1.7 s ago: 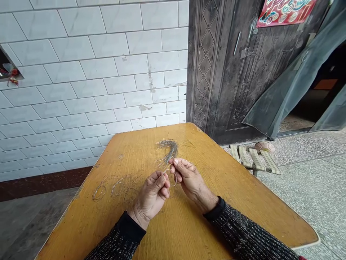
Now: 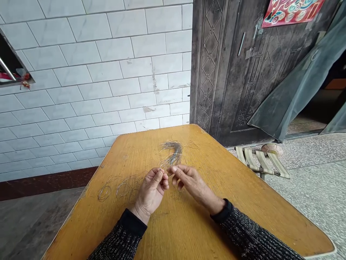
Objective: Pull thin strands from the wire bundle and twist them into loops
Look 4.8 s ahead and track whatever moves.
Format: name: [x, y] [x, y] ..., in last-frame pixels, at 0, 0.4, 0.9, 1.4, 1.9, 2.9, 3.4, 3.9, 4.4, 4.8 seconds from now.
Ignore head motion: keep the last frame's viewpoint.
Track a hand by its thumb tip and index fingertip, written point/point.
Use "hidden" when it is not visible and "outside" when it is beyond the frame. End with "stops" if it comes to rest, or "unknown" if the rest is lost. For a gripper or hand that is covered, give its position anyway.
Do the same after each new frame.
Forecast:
thin wire loop: [167, 170] [169, 173] [169, 178] [176, 180] [178, 181] [174, 174] [168, 175] [154, 183] [150, 191] hidden
left hand: [162, 173]/[161, 173] [161, 170]/[166, 171] [164, 173]/[164, 173] [173, 179]/[170, 180] [175, 180]/[172, 182] [167, 174]/[164, 176] [151, 164]/[156, 167] [111, 166]/[117, 167] [121, 171]/[126, 173] [147, 189]/[151, 188]
right hand: [173, 166]/[168, 174] [173, 168]/[174, 179] [171, 171]/[175, 182] [172, 169]/[175, 177] [174, 167]/[179, 177] [186, 156]/[185, 163] [172, 171]/[177, 178] [157, 181]/[161, 186] [155, 190]/[155, 191] [174, 171]/[174, 175]

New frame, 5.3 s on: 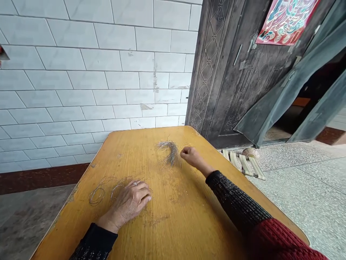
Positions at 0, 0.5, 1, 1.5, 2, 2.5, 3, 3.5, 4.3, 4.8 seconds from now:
thin wire strand: hidden hidden [176, 148] [178, 151] [179, 151] [180, 144] [180, 146] [180, 146] [184, 141] [174, 168]
left hand: [149, 195]/[150, 199] [148, 191]/[149, 198] [148, 191]/[148, 199] [149, 192]/[148, 199] [149, 193]/[148, 200] [149, 193]/[148, 200] [149, 193]/[148, 200] [149, 193]/[148, 200] [148, 192]/[148, 199] [175, 175]/[177, 172]
right hand: [182, 155]/[182, 157] [174, 149]/[177, 151] [177, 146]/[176, 148] [179, 146]/[180, 147] [179, 143]/[182, 144] [182, 135]/[185, 138] [181, 140]/[183, 139] [179, 135]/[181, 138] [184, 137]/[188, 137] [183, 156]/[183, 160]

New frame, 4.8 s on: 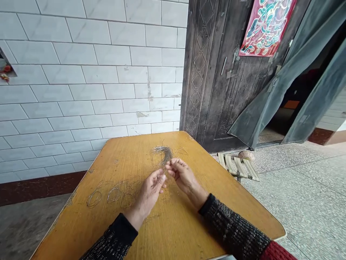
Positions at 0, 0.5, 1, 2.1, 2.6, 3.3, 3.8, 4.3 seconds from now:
thin wire strand: [165, 170] [162, 175] [165, 180] [165, 185] [165, 189] [163, 183] [163, 178] [164, 182]
left hand: [165, 176]/[167, 174] [156, 173]/[159, 176] [162, 177]/[163, 177] [158, 175]/[162, 172] [161, 178]/[164, 172] [164, 181]/[168, 176] [161, 179]/[165, 176] [162, 182]/[165, 189]
right hand: [172, 159]/[173, 162] [171, 169]/[170, 172] [168, 172]/[168, 173] [168, 177]/[165, 172] [171, 181]/[162, 177] [170, 183]/[164, 182] [170, 183]/[166, 182] [168, 181]/[169, 183]

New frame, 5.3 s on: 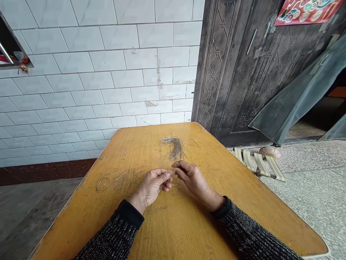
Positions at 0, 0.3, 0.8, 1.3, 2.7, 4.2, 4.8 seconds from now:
thin wire strand: [174, 178] [174, 180] [174, 178] [176, 177] [177, 173] [173, 167] [177, 172]
right hand: [174, 168]/[172, 170] [173, 167]/[175, 175] [176, 167]/[178, 175] [177, 167]/[177, 172] [182, 162]/[182, 171] [178, 166]/[176, 172] [176, 170]/[176, 177]

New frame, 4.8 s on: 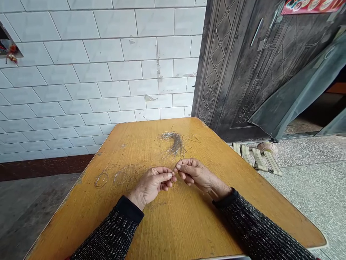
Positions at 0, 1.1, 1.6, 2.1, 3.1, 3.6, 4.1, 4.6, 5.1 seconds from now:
thin wire strand: [177, 168] [169, 160] [169, 162] [169, 161] [170, 160] [171, 169] [173, 168] [175, 170] [172, 170]
left hand: [173, 175]/[174, 176] [168, 169]/[167, 167] [166, 165]/[165, 163] [166, 165]/[165, 165] [168, 167]/[167, 167] [172, 173]/[172, 174] [172, 171]/[170, 172] [175, 175]/[174, 174] [176, 172]/[172, 175]
right hand: [176, 166]/[177, 172] [178, 162]/[174, 162] [178, 160]/[174, 161] [174, 166]/[173, 168] [176, 163]/[176, 167] [176, 169]/[171, 164] [177, 165]/[176, 162] [179, 166]/[176, 162] [175, 170]/[171, 168]

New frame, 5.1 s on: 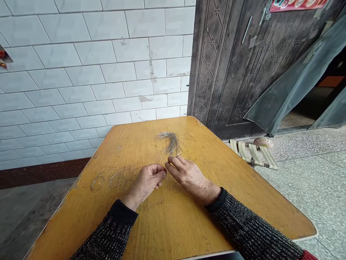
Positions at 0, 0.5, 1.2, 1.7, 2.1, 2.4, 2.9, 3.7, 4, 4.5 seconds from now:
thin wire strand: [167, 170] [167, 166] [168, 164] [166, 163] [164, 156] [164, 155] [165, 161] [170, 167] [171, 167] [168, 164]
left hand: [170, 172]/[167, 175] [166, 169]/[164, 171] [164, 168]/[161, 168] [163, 167]/[160, 166] [160, 166]/[158, 165] [159, 164]/[158, 163] [159, 163]/[162, 167] [168, 170]/[167, 175] [168, 171]/[168, 175] [164, 166]/[164, 171]
right hand: [170, 170]/[167, 168] [176, 165]/[171, 164] [181, 161]/[175, 158] [183, 161]/[176, 155] [186, 155]/[181, 151] [175, 156]/[176, 168] [167, 167]/[174, 174] [173, 157]/[171, 166] [174, 157]/[173, 164] [178, 157]/[176, 154]

